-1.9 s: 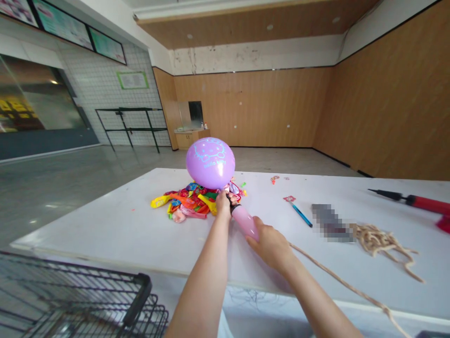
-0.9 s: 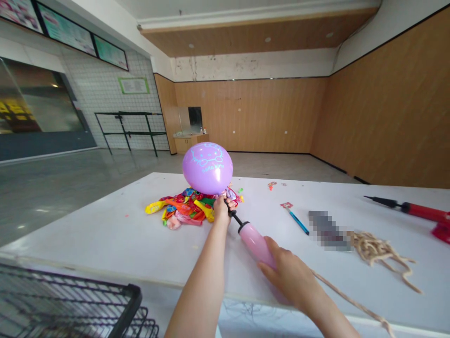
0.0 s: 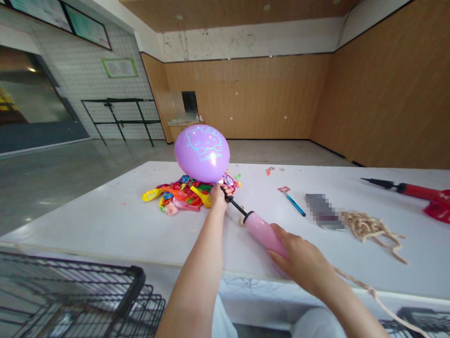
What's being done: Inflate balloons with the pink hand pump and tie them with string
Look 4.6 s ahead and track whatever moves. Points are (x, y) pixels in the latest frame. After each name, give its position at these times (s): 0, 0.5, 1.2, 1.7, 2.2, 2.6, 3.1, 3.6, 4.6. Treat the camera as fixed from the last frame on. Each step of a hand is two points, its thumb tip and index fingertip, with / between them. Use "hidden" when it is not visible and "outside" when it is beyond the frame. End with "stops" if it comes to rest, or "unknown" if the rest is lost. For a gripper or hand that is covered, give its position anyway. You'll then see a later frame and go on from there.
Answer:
pink hand pump: (264, 234) (240, 211) (256, 227) (248, 221) (243, 214) (252, 225) (241, 211) (263, 233) (248, 223)
left hand: (225, 183)/(222, 185) (223, 180)/(221, 184) (218, 175)/(219, 182) (219, 178)/(219, 182) (222, 177)/(221, 183) (221, 177)/(220, 183) (221, 177)/(220, 183) (218, 178)/(218, 183) (225, 177)/(224, 182)
right hand: (274, 249)/(271, 227) (243, 225)/(249, 209) (262, 241)/(262, 223) (253, 235)/(255, 218) (248, 227)/(252, 212) (258, 241)/(260, 221) (245, 222)/(250, 210) (268, 247)/(267, 228) (243, 212)/(247, 214)

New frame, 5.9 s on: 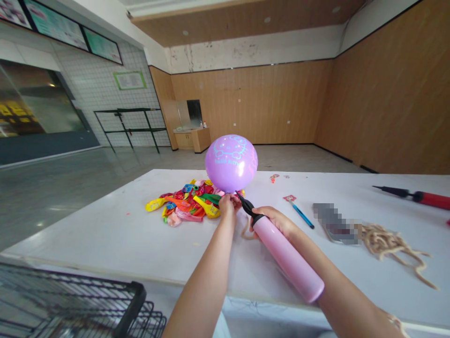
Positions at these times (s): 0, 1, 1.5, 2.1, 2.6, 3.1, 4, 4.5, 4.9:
purple printed balloon: (231, 163) (229, 166) (238, 167) (248, 165) (247, 161) (245, 162) (228, 168) (232, 167) (242, 168)
pink hand pump: (281, 251) (289, 214) (292, 218) stops
long beige string: (245, 234) (245, 234) (245, 234) (245, 234) (245, 234) (245, 234) (330, 253) (275, 234) (268, 230)
left hand: (233, 193)/(233, 196) (233, 195)/(235, 205) (243, 197)/(244, 207) (254, 201)/(254, 211) (252, 202)/(251, 205) (254, 206)/(253, 208) (245, 200)/(243, 204) (244, 201)/(243, 202) (246, 203)/(246, 204)
right hand: (253, 209)/(251, 220) (267, 204)/(261, 203) (247, 202)/(246, 209) (248, 198)/(253, 204) (247, 198)/(254, 204) unknown

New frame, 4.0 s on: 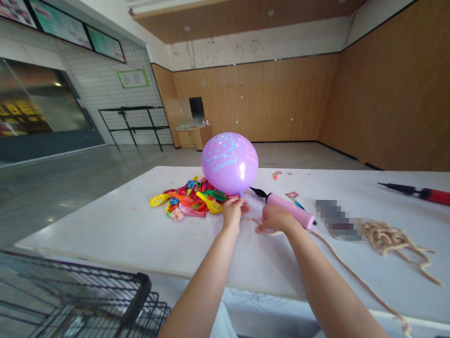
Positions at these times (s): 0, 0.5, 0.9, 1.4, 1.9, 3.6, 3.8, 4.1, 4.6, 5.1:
purple printed balloon: (230, 164) (233, 163) (244, 164) (244, 164) (245, 163) (260, 159) (258, 161) (257, 162) (239, 165) (225, 165)
long beige string: (330, 248) (276, 227) (270, 223) (271, 229) (272, 231) (265, 221) (255, 212) (255, 213) (269, 226) (266, 229)
left hand: (246, 196)/(244, 200) (246, 196)/(244, 197) (247, 199)/(247, 200) (249, 200)/(247, 203) (249, 200)/(251, 205) (248, 197)/(248, 199) (248, 194)/(247, 200) (248, 194)/(247, 199) (248, 199)/(251, 206) (247, 201)/(251, 203)
right hand: (257, 228)/(263, 223) (248, 195)/(253, 198) (248, 188)/(251, 191) (260, 184)/(259, 189) (257, 188)/(257, 192) (247, 201)/(248, 203) (250, 200)/(248, 202) (250, 200)/(249, 203) (250, 197)/(253, 200) (237, 199)/(236, 203)

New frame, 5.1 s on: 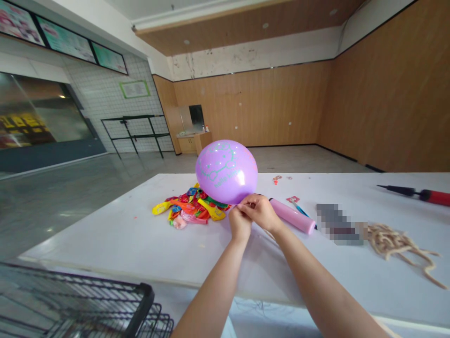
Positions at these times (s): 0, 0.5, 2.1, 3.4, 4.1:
purple printed balloon: (226, 172) (250, 169) (251, 170) (254, 169) (241, 172)
right hand: (239, 206)/(239, 209) (236, 203)/(235, 213) (251, 206)/(248, 207) (250, 200)/(254, 206) (249, 208)/(249, 209)

